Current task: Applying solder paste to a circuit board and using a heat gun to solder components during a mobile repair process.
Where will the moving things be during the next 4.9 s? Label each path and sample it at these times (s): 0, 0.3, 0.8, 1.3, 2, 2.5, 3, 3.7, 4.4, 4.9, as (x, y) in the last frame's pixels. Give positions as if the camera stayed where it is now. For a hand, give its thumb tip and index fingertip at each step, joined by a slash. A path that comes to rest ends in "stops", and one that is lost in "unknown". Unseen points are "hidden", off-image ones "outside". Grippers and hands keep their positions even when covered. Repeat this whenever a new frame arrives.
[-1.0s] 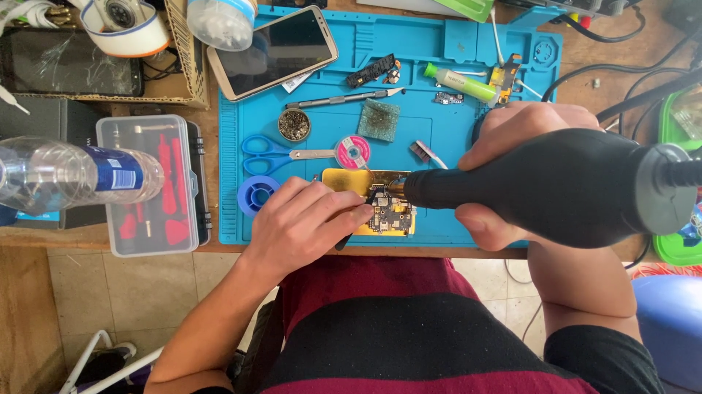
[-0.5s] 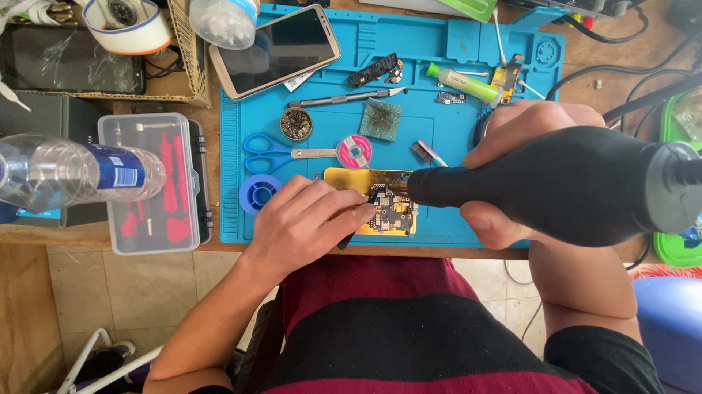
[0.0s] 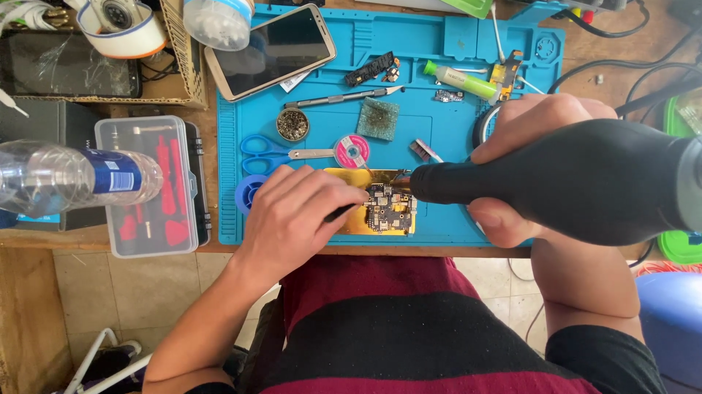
black hot air gun: (551, 183) (551, 183) (547, 185) (535, 184) (513, 187) (508, 189) (508, 191) (509, 193) (500, 196) (500, 199)
black curved tweezers: (342, 210) (315, 192) (301, 179) (341, 166) (352, 180) stops
left hand: (357, 207)/(360, 199) (332, 192)/(331, 199) (299, 162)/(326, 187) (326, 165)/(351, 159) (338, 177)/(357, 167) (334, 175)/(357, 170) (348, 170)/(357, 175) stops
right hand: (472, 205)/(487, 152) (470, 206)/(482, 153) (468, 212)/(480, 152) (473, 212)/(479, 152) (498, 215)/(501, 149) (491, 220)/(496, 147) (482, 222)/(478, 159) (485, 224)/(480, 160) (475, 232)/(477, 158) (476, 235)/(479, 162)

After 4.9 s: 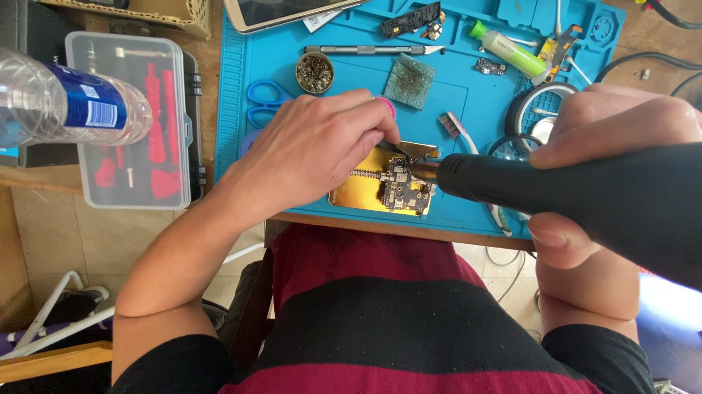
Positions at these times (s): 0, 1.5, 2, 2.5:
black hot air gun: (571, 188) (630, 141) outside outside
black curved tweezers: (387, 146) (379, 130) (417, 128) (422, 254)
tiny metal connector component: hidden (414, 146) (452, 133) (482, 238)
left hand: (378, 130)/(388, 137) (370, 116)/(384, 125) (384, 122)/(407, 120) (419, 257)/(428, 269)
right hand: (533, 226)/(551, 142) (663, 210)/(684, 166) outside outside/(681, 150)

